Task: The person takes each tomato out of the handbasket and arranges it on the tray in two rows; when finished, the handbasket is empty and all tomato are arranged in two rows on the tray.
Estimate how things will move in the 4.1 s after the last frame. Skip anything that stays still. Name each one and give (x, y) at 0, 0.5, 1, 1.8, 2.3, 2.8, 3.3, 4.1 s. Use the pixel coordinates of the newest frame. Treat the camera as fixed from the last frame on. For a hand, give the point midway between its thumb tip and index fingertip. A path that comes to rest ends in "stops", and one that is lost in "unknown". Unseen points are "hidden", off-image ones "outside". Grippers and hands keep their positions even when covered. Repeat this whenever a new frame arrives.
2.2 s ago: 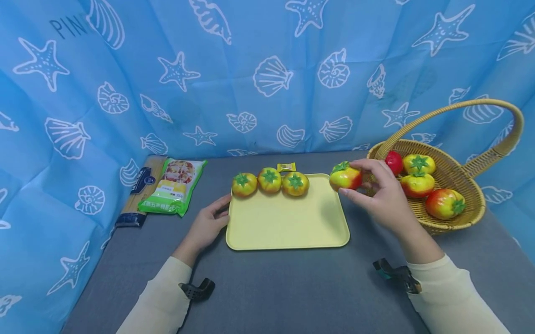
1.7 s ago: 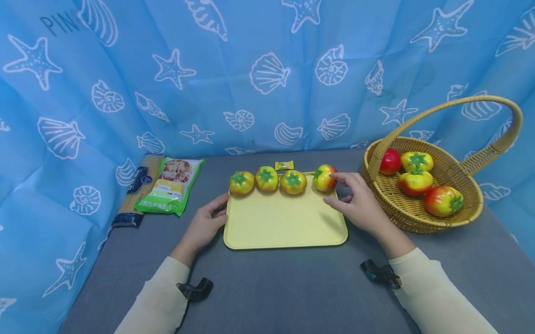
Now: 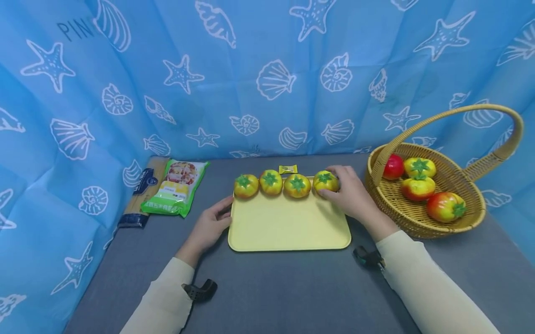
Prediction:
yellow-red tomato: (446, 207) (446, 207) (446, 207) (446, 207) (442, 205) (438, 210) (433, 214) (429, 215)
right hand: (329, 180) (340, 176) (392, 176) (454, 171) (445, 184) (440, 195) (433, 205) (425, 206)

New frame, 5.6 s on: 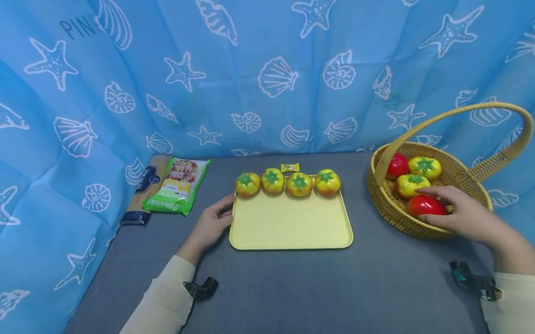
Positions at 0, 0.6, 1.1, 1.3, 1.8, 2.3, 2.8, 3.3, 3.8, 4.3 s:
yellow-red tomato: (427, 207) (422, 189) (385, 198) (366, 204) (324, 209) (287, 215) (268, 209) (258, 207) (253, 203) (252, 202)
right hand: (425, 205) (425, 189) (392, 197) (372, 203) (326, 210) (291, 216) (272, 210) (261, 206) (258, 202) (257, 202)

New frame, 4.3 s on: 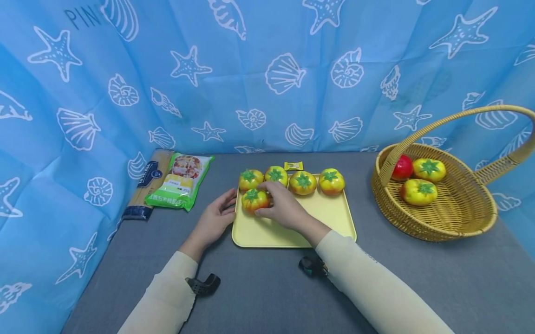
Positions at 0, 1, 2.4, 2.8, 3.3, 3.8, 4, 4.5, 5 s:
right hand: (261, 200) (259, 201) (328, 188) (368, 182) (419, 172) (457, 167) (453, 165) (451, 165) (447, 167)

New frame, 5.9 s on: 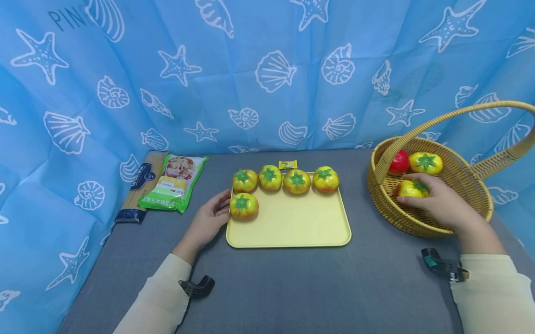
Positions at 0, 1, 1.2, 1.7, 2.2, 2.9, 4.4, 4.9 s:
yellow-red tomato: (413, 191) (413, 187) (417, 183) (420, 177) (424, 171) (424, 168) (322, 206) (295, 212)
right hand: (407, 186) (408, 182) (412, 177) (417, 172) (420, 166) (421, 164) (321, 209) (296, 213)

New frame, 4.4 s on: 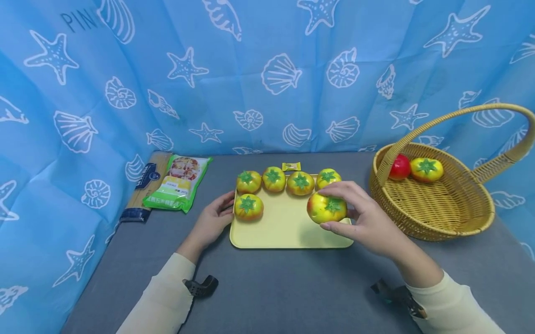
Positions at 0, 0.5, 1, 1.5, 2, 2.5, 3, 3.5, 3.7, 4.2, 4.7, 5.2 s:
yellow-red tomato: (327, 207) (300, 212) (286, 208) (281, 209) (277, 205) stops
right hand: (326, 210) (300, 214) (286, 209) (282, 208) (279, 204) (280, 203) (285, 203) (301, 196) (312, 192) (345, 179) (392, 168) (431, 162)

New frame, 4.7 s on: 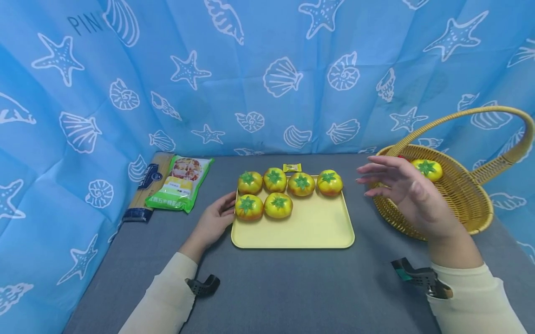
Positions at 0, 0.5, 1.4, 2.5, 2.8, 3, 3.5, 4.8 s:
right hand: (391, 169) (429, 163) (463, 135) (442, 135) (425, 153) (420, 162) (419, 167) (425, 161)

